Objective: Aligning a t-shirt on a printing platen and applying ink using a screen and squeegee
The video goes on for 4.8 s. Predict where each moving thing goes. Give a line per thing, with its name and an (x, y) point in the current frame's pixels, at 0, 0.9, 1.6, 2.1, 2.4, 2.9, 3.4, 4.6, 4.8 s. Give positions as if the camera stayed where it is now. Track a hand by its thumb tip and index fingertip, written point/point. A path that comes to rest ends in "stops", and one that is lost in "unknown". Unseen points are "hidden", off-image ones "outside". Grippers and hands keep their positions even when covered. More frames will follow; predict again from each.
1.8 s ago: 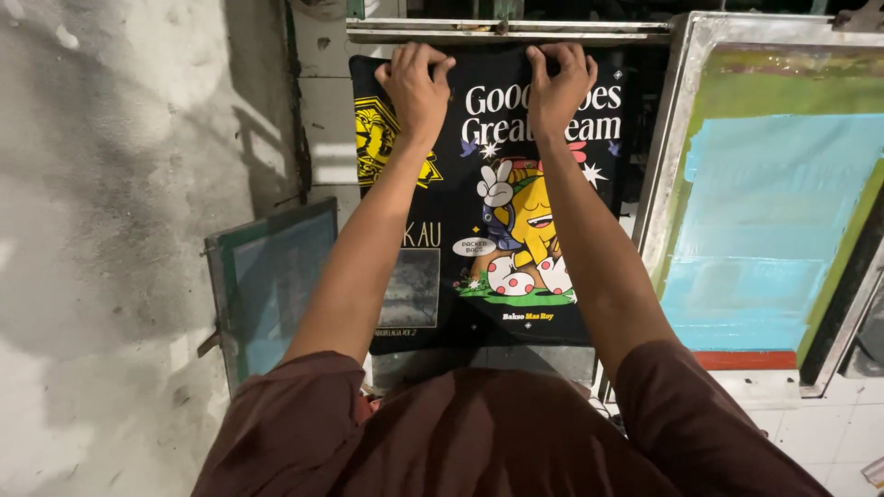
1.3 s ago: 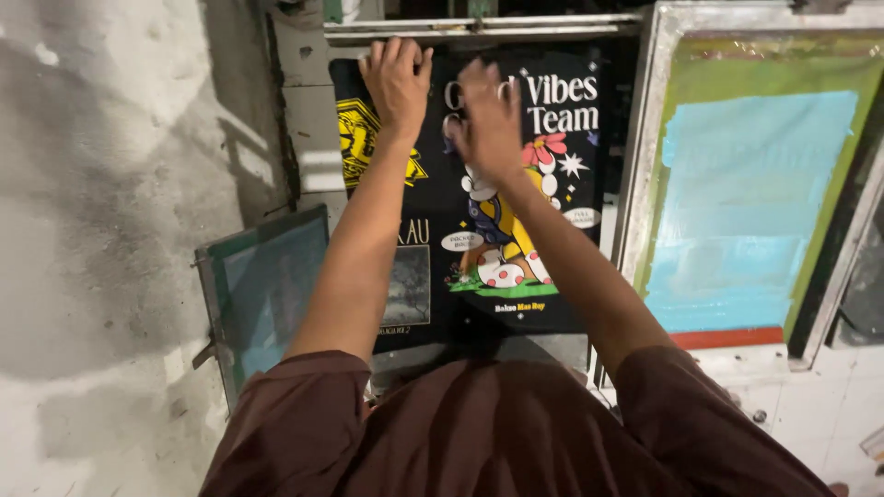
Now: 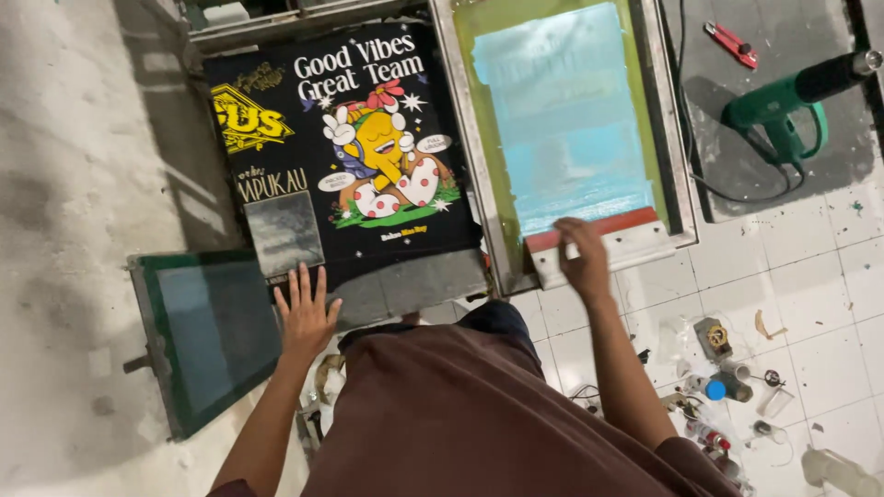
aluminium screen frame with green mesh and blue ink: (564, 113) (555, 107) (554, 114) (551, 134) (513, 81) (370, 126) (120, 382) (371, 167) (380, 182)
squeegee with metal handle and red blade: (599, 247) (599, 247) (595, 251) (581, 282) (527, 288) (405, 293) hidden (410, 329) (417, 339)
left hand: (341, 298)/(320, 268) (515, 277)/(480, 287) (564, 265)/(532, 281) (538, 286)/(511, 296) (468, 282)/(451, 292) (340, 251)/(347, 246) (254, 281)/(268, 270) (360, 339)/(356, 352) (366, 344)/(361, 358)
right hand: (560, 239)/(551, 225) (689, 191)/(681, 197) (666, 107)/(660, 123) (680, 124)/(657, 149) (680, 120)/(661, 134) (508, 381)/(549, 343) outside (486, 126)/(478, 136) (495, 144)/(491, 162)

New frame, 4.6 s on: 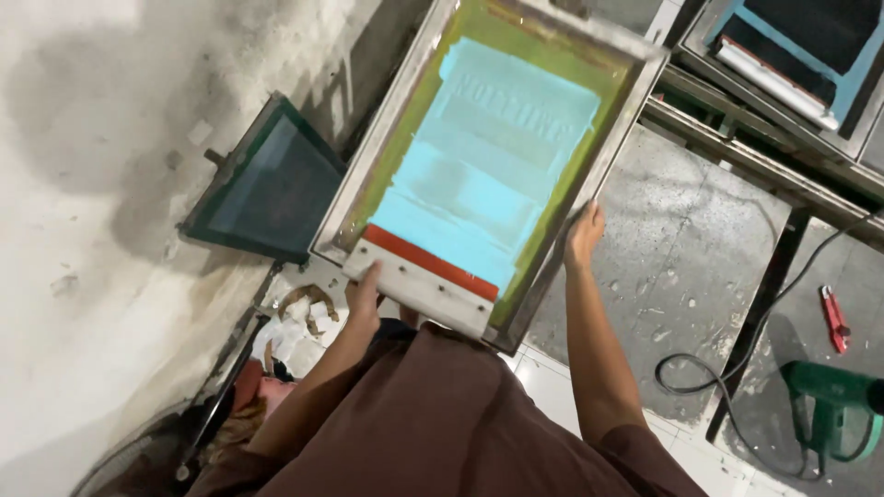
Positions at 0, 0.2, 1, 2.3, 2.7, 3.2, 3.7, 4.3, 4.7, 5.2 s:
aluminium screen frame with green mesh and blue ink: (490, 163) (486, 179) (475, 182) (458, 183) (460, 186) (462, 180) (458, 175) stops
squeegee with metal handle and red blade: (421, 282) (424, 291) (413, 297) (394, 290) (398, 298) (397, 284) (394, 281) (397, 280) (416, 266) (423, 259)
left hand: (379, 259)/(362, 272) (384, 262)/(364, 276) (350, 283)/(330, 293) (330, 275)/(330, 292) (325, 281)/(311, 293) (349, 262)/(323, 280) (347, 259)/(333, 273) (349, 269)/(329, 271) (360, 252)/(374, 240) (364, 244)/(369, 235)
right hand: (596, 202)/(583, 206) (589, 223)/(574, 234) (581, 219)/(565, 231) (557, 216)/(544, 234) (555, 215)/(555, 219) (553, 213)/(552, 219) (434, 311)/(443, 296) (429, 325)/(435, 305) (473, 267)/(491, 247) (487, 245)/(515, 238)

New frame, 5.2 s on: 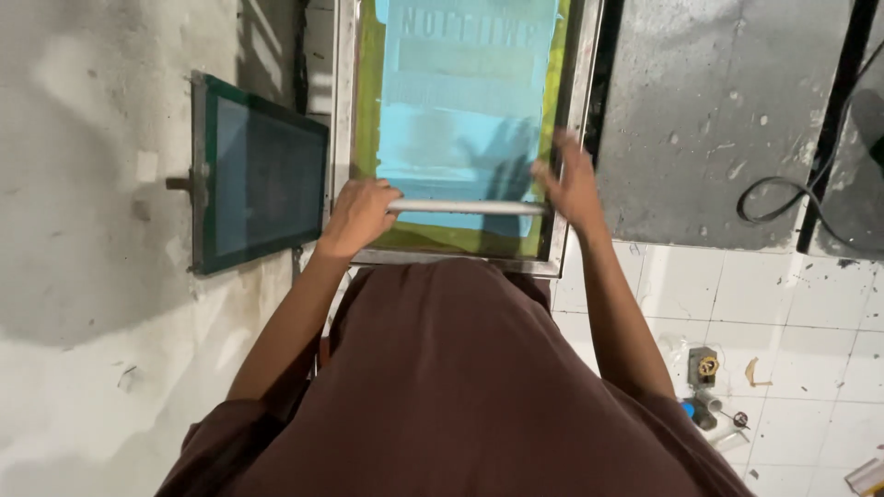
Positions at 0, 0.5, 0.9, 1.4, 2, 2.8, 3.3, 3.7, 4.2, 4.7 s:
squeegee with metal handle and red blade: (463, 207) (461, 219) (463, 179) (464, 173) (457, 221) (469, 121) (469, 103) (464, 132) (461, 159) (466, 87)
left hand: (391, 215)/(392, 204) (396, 210)/(394, 216) (389, 175)/(395, 175) (390, 170)/(395, 166) (391, 211)/(391, 211) (391, 115)/(396, 118) (391, 96)/(393, 99) (388, 128)/(389, 128) (382, 159)/(385, 154) (383, 82)/(386, 90)
right hand: (530, 165)/(555, 141) (533, 234)/(521, 220) (538, 199)/(528, 185) (536, 188)/(526, 180) (528, 239)/(518, 227) (544, 138)/(539, 134) (540, 117)/(532, 108) (536, 145)/(528, 135) (535, 173)/(532, 165) (539, 103)/(533, 96)

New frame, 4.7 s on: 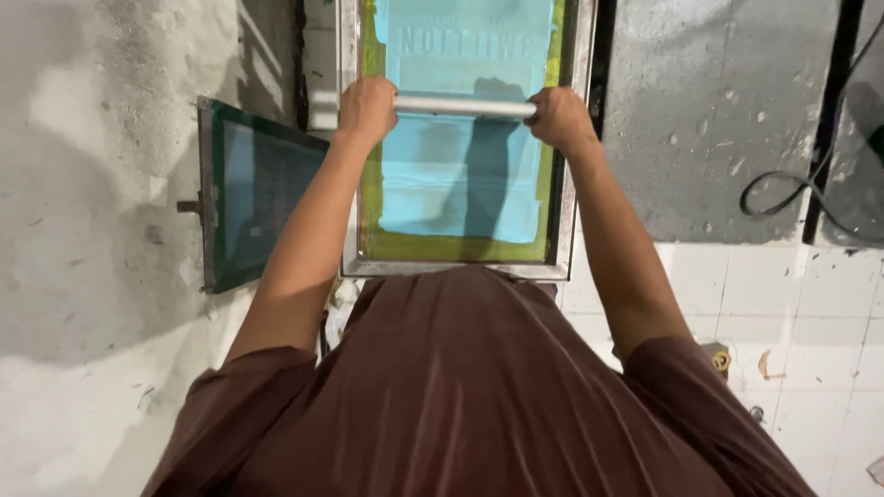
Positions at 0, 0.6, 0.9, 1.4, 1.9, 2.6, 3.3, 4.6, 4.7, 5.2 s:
squeegee with metal handle and red blade: (463, 106) (460, 159) (458, 179) (467, 57) (464, 100) (468, 46) (465, 98) (465, 93) (466, 58) (469, 45)
left hand: (382, 106)/(385, 113) (384, 162)/(385, 159) (383, 185)/(385, 179) (389, 63)/(394, 64) (392, 96)/(396, 90) (388, 40)/(390, 44) (383, 95)/(385, 99) (385, 85)/(386, 91) (381, 54)/(385, 65) (378, 41)/(386, 46)
right hand: (534, 118)/(528, 111) (529, 168)/(521, 160) (528, 192)/(521, 183) (542, 75)/(530, 65) (544, 106)/(528, 91) (550, 58)/(536, 51) (537, 113)/(528, 106) (536, 107)/(527, 95) (541, 69)/(531, 60) (541, 57)/(532, 47)

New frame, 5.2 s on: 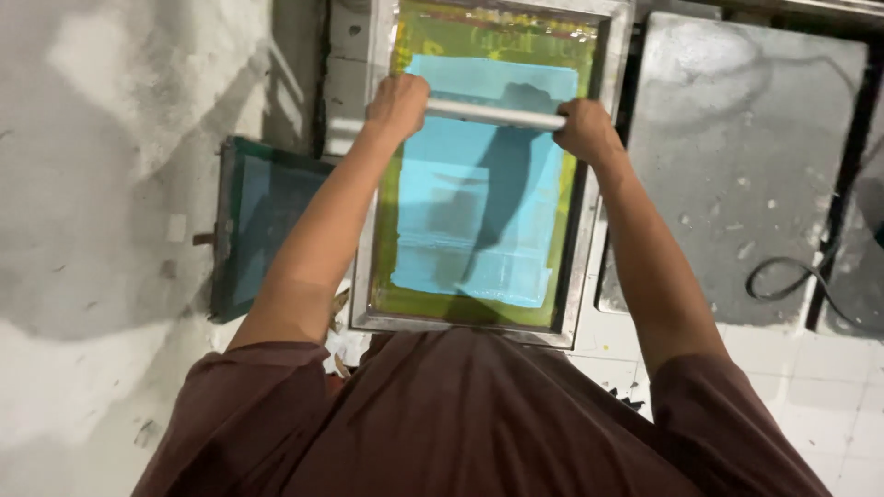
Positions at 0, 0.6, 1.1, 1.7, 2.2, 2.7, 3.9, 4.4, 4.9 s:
squeegee with metal handle and red blade: (493, 115) (485, 170) (488, 169) (489, 112) (479, 186) (479, 129) (479, 156) (475, 171) (486, 114)
left hand: (406, 104)/(413, 109) (410, 160)/(413, 160) (409, 164)/(411, 166) (409, 111)/(410, 114) (403, 186)/(408, 176) (406, 120)/(405, 120) (401, 148)/(405, 154) (400, 162)/(404, 159) (409, 107)/(412, 107)
right hand: (562, 131)/(554, 120) (549, 183)/(547, 173) (557, 188)/(556, 175) (558, 133)/(552, 126) (538, 206)/(538, 193) (546, 148)/(542, 135) (549, 173)/(545, 162) (544, 188)/(544, 177) (552, 127)/(549, 122)

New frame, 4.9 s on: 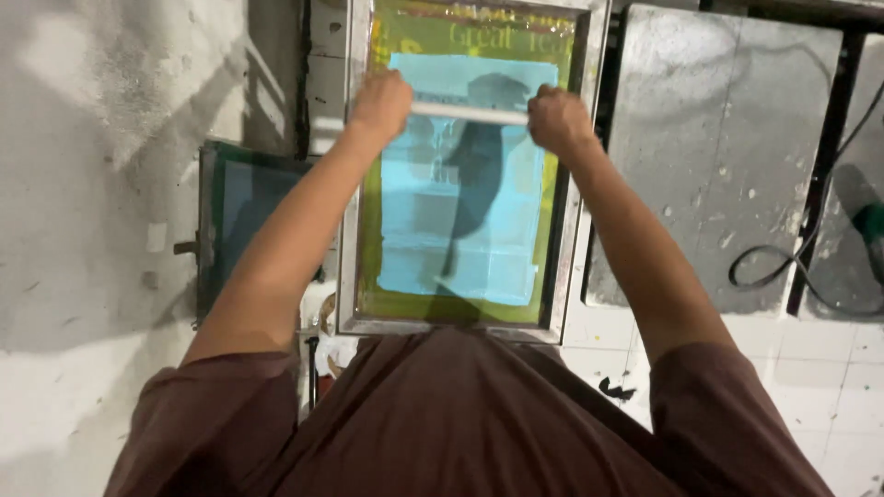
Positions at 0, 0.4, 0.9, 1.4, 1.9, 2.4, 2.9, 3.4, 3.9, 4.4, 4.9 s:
squeegee with metal handle and red blade: (470, 113) (468, 115) (465, 156) (462, 166) (470, 98) (464, 179) (457, 246) (455, 263) (452, 282) (454, 307) (454, 311)
left hand: (391, 108)/(394, 108) (398, 103)/(403, 106) (396, 148)/(400, 150) (391, 150)/(396, 155) (396, 92)/(401, 96) (394, 176)/(399, 174) (392, 241)/(396, 237) (397, 273)/(402, 248) (392, 292)/(411, 274) (400, 306)/(418, 299) (411, 332)/(415, 311)
right hand: (537, 124)/(534, 119) (532, 123)/(527, 119) (528, 169)/(519, 160) (533, 174)/(522, 165) (531, 116)/(525, 108) (524, 193)/(517, 183) (516, 260)/(509, 251) (511, 284)/(507, 256) (508, 301)/(496, 281) (503, 327)/(493, 305) (495, 343)/(498, 312)

